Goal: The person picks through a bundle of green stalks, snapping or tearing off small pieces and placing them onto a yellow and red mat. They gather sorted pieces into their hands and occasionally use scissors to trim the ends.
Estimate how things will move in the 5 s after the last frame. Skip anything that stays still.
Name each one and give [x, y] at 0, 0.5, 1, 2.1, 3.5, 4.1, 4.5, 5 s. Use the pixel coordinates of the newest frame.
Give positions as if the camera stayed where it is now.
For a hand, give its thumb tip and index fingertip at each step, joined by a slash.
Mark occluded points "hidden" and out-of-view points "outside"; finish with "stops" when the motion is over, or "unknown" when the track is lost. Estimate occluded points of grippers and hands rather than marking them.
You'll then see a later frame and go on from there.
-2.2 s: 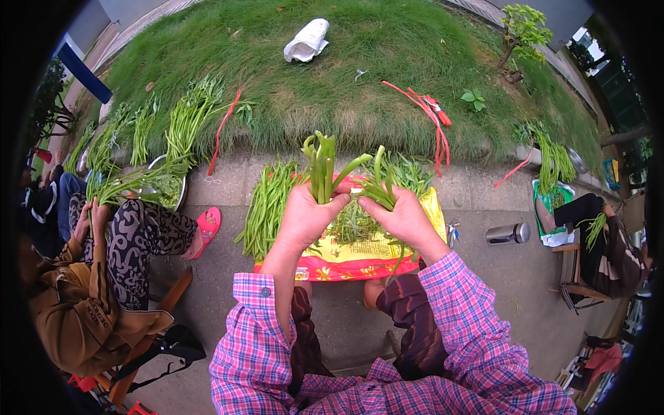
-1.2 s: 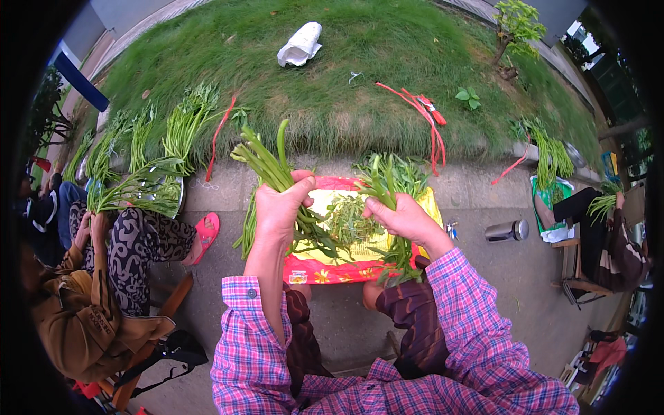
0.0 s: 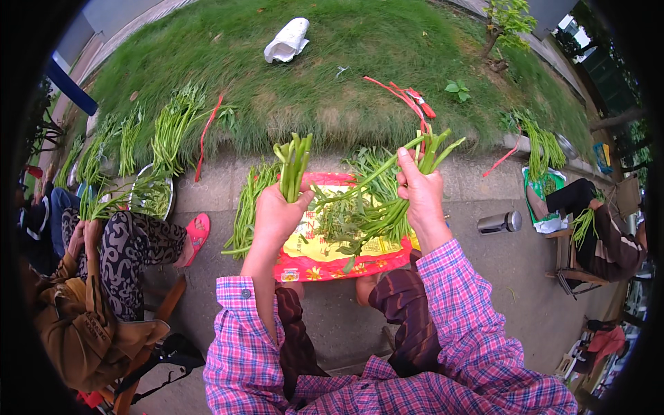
bunch of green stalks: [292, 178] [322, 186] [284, 182] [263, 184] [340, 198] [320, 194] [330, 199] [326, 199]
bunch of leafy green stalks: [419, 174] [393, 180] [370, 198] [365, 207] [386, 185] [380, 186] [370, 191] [371, 191]
left hand: [312, 193]/[307, 189] [341, 200]/[335, 195] [321, 187]/[319, 186] [291, 170]/[291, 168] [366, 223]/[359, 211] [350, 215]/[345, 196] [356, 221]/[356, 198] [355, 218]/[357, 200]
right hand: [401, 151]/[403, 154] [367, 166]/[367, 170] [340, 196]/[338, 196] [338, 215]/[341, 215] [372, 167]/[364, 179] [363, 175]/[358, 187] [342, 192]/[343, 196] [345, 193]/[347, 198]

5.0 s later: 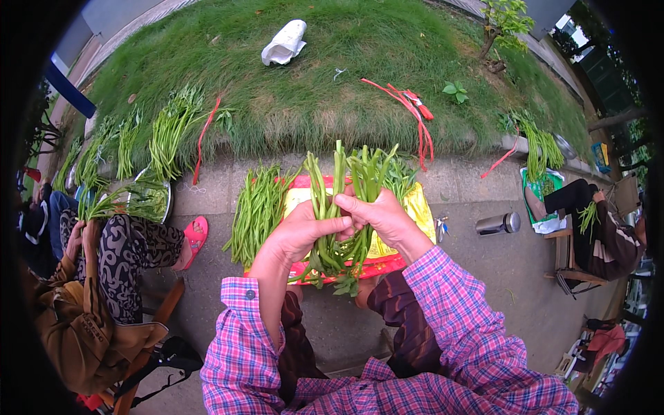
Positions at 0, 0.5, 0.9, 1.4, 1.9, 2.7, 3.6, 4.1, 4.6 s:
bunch of green stalks: [322, 202] [319, 202] [314, 197] [288, 180] [301, 185] [273, 185] [278, 182] [313, 191] [316, 193]
bunch of leafy green stalks: [367, 193] [366, 193] [373, 191] [388, 183] [363, 199] [372, 199] [385, 190] stops
left hand: [351, 221]/[353, 203] [348, 214]/[348, 198] [335, 205]/[338, 196] [313, 190]/[305, 189] [327, 187]/[325, 189] [300, 180]/[302, 186] [304, 177]/[308, 180] [340, 200]/[335, 203] [347, 203]/[340, 201]
right hand: [341, 196]/[343, 201] [341, 196]/[342, 200] [349, 189]/[351, 191] [364, 178]/[368, 182] [338, 199]/[338, 194] [346, 200]/[346, 207] [365, 186]/[362, 189] [358, 182]/[359, 191] [366, 174]/[354, 183]

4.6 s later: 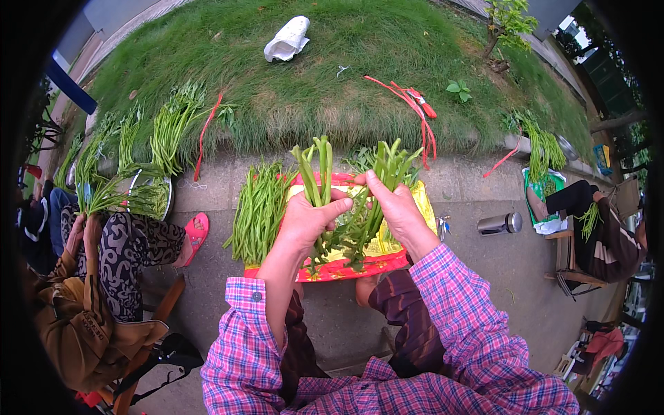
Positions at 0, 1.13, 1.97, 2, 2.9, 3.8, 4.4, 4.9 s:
bunch of green stalks: [319, 192] [314, 193] [319, 195] [317, 194] [332, 198] [292, 177] [309, 183] [313, 183]
bunch of leafy green stalks: [386, 185] [380, 186] [390, 185] [390, 185] [387, 186] [370, 193] [356, 204] [356, 205]
left hand: [350, 202]/[343, 200] [340, 203]/[339, 198] [345, 205]/[340, 201] [344, 203]/[340, 199] [357, 215]/[349, 207] [323, 179]/[317, 168] [320, 196]/[318, 190] [319, 201]/[319, 196]
right hand: [369, 173]/[357, 182] [355, 182]/[359, 184] [372, 175]/[363, 184] [373, 174]/[363, 183] [369, 177]/[357, 182] [350, 191]/[345, 202] [349, 215]/[345, 201] [350, 216]/[347, 204]

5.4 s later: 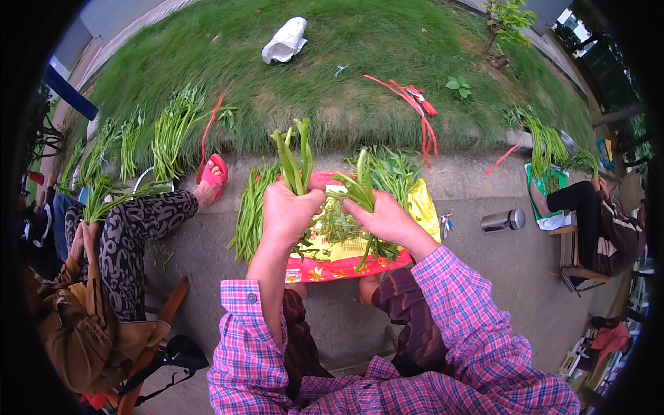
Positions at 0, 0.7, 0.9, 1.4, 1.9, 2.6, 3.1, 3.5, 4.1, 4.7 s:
bunch of green stalks: [298, 176] [271, 182] [292, 185] [329, 195] [303, 179] [302, 175] [329, 190] [334, 192] [296, 174] [315, 180]
bunch of leafy green stalks: [364, 196] [380, 190] [376, 185] [374, 182] [390, 175] [399, 172] [380, 178] [383, 177] [380, 179] [359, 197]
left hand: [320, 193]/[319, 188] [301, 174]/[294, 168] [323, 189]/[314, 177] [356, 219]/[353, 195] [318, 177]/[326, 178] [326, 180]/[322, 176] [355, 206]/[351, 197] [361, 205]/[359, 195] [322, 176]/[321, 171] [324, 191]/[326, 182]
right hand: [345, 206]/[344, 201] [357, 186]/[359, 195] [350, 183]/[353, 188] [348, 178]/[344, 180] [367, 168]/[368, 173] [378, 162]/[379, 168] [359, 172]/[357, 181] [368, 166]/[360, 177] [361, 173]/[359, 187] [348, 207]/[343, 194]

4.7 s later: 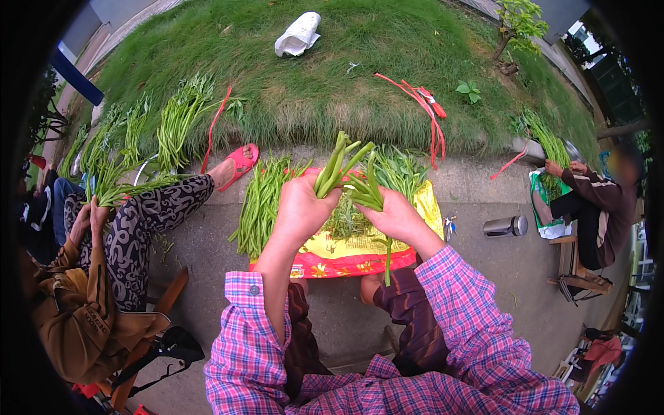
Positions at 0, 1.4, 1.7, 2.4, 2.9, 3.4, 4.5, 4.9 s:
bunch of green stalks: [328, 178] [340, 188] [349, 192] [281, 168] [350, 186] [325, 179] [280, 172] [277, 173]
bunch of leafy green stalks: [370, 197] [392, 181] [399, 181] [438, 177] [403, 176] [400, 183] [378, 207] [379, 206]
left hand: [337, 189]/[338, 180] [360, 201]/[356, 200] [368, 201]/[366, 196] [300, 165]/[305, 166] [362, 199]/[355, 183] [347, 183]/[343, 180] [301, 163]/[296, 164] [298, 163]/[294, 165]
right hand: [359, 206]/[354, 193] [368, 175]/[368, 181] [371, 175]/[372, 178] [432, 151]/[433, 155] [379, 165]/[381, 169] [375, 179]/[376, 180] [354, 218]/[350, 222] [360, 217]/[356, 219]

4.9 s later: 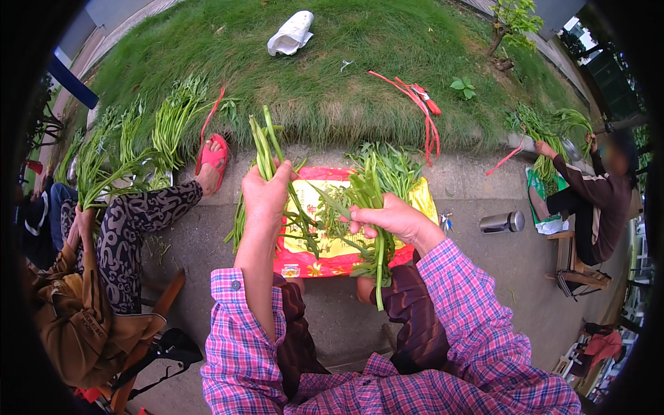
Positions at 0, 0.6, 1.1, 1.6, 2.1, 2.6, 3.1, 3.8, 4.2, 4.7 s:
bunch of green stalks: [269, 171] [273, 172] [266, 169] [310, 183] [321, 186] [320, 187] [329, 190] [329, 190] [334, 192] [345, 197]
bunch of leafy green stalks: [373, 202] [378, 203] [396, 190] [394, 184] [398, 182] [396, 182] [399, 180] [401, 180] [398, 180] [388, 183]
left hand: [290, 161]/[286, 163] [292, 159]/[287, 161] [288, 156]/[286, 157] [341, 186]/[331, 182] [349, 191]/[341, 190] [348, 191]/[342, 191] [355, 197]/[348, 196] [357, 198]/[349, 197] [362, 202]/[355, 198] [367, 215]/[366, 201]
right hand: [354, 214]/[350, 217] [357, 213]/[356, 218] [376, 184]/[368, 183] [370, 183]/[371, 188] [376, 178]/[370, 174] [373, 178]/[376, 186] [378, 174]/[374, 176] [378, 168]/[376, 178] [382, 165]/[374, 173] [363, 181]/[364, 186]

